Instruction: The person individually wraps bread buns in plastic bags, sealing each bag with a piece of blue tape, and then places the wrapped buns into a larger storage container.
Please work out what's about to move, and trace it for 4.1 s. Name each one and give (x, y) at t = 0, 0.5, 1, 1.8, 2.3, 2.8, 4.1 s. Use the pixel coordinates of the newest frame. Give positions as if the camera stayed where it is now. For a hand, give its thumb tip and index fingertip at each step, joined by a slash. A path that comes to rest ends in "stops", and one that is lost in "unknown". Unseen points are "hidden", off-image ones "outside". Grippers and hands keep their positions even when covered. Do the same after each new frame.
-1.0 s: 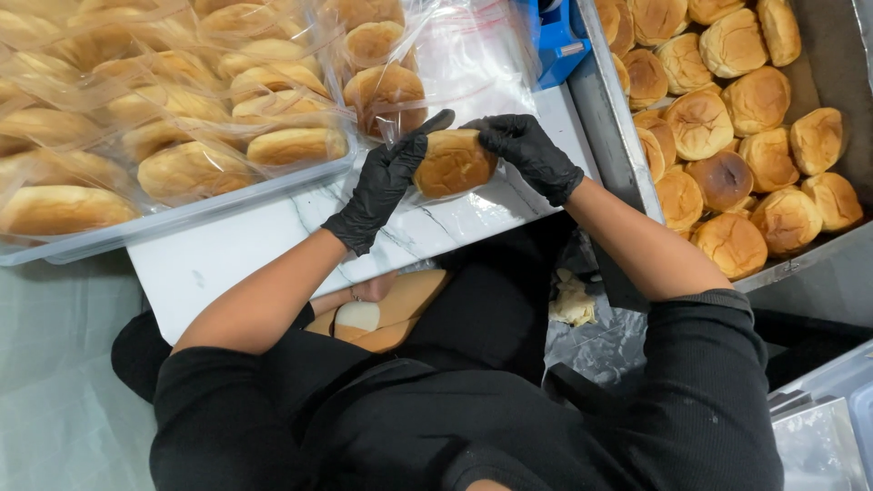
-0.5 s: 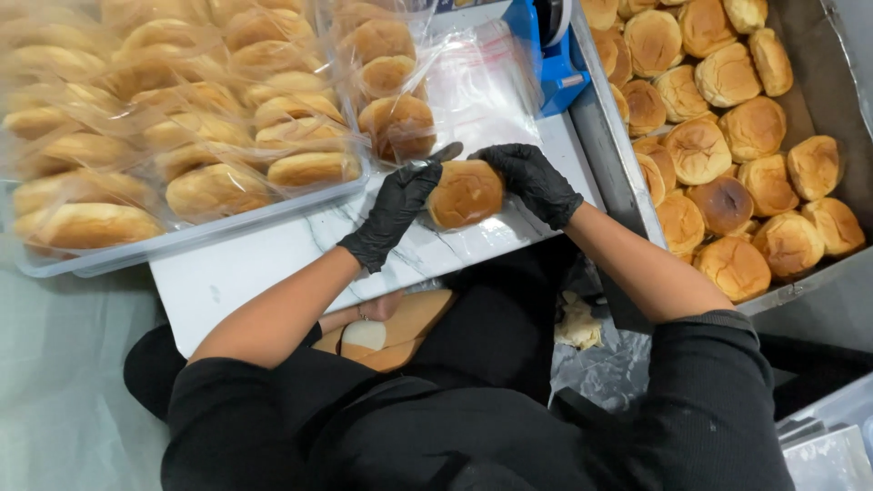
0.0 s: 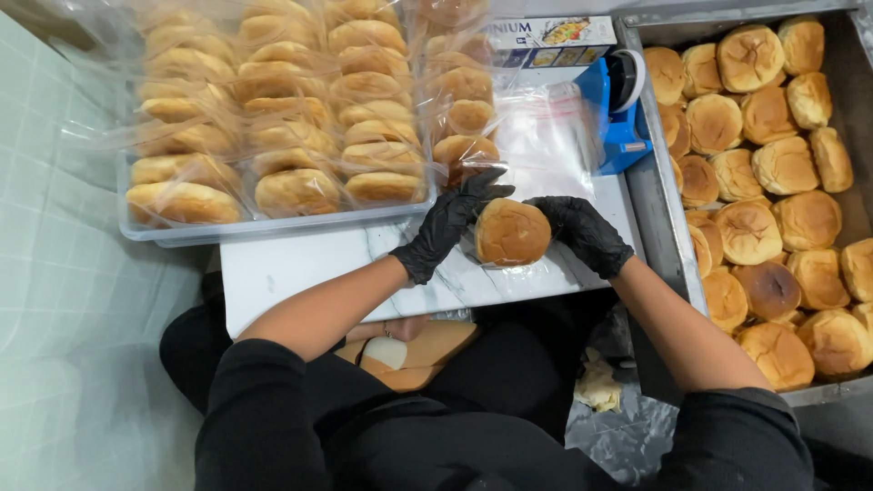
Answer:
bread bun in a clear plastic bag: (513, 232) (510, 234) (514, 235) (516, 232) (518, 232) (523, 232) (531, 223)
left hand: (496, 169)/(509, 177) (481, 177)/(497, 175) (501, 192)/(512, 182) (479, 179)/(492, 165) (490, 188)/(497, 168) (504, 197)/(514, 177) (521, 240)/(520, 189)
right hand: (541, 208)/(528, 203) (540, 202)/(525, 202) (542, 199)/(532, 200) (552, 178)/(554, 176) (557, 178)/(555, 180) (578, 168)/(574, 172) (556, 184)/(555, 187)

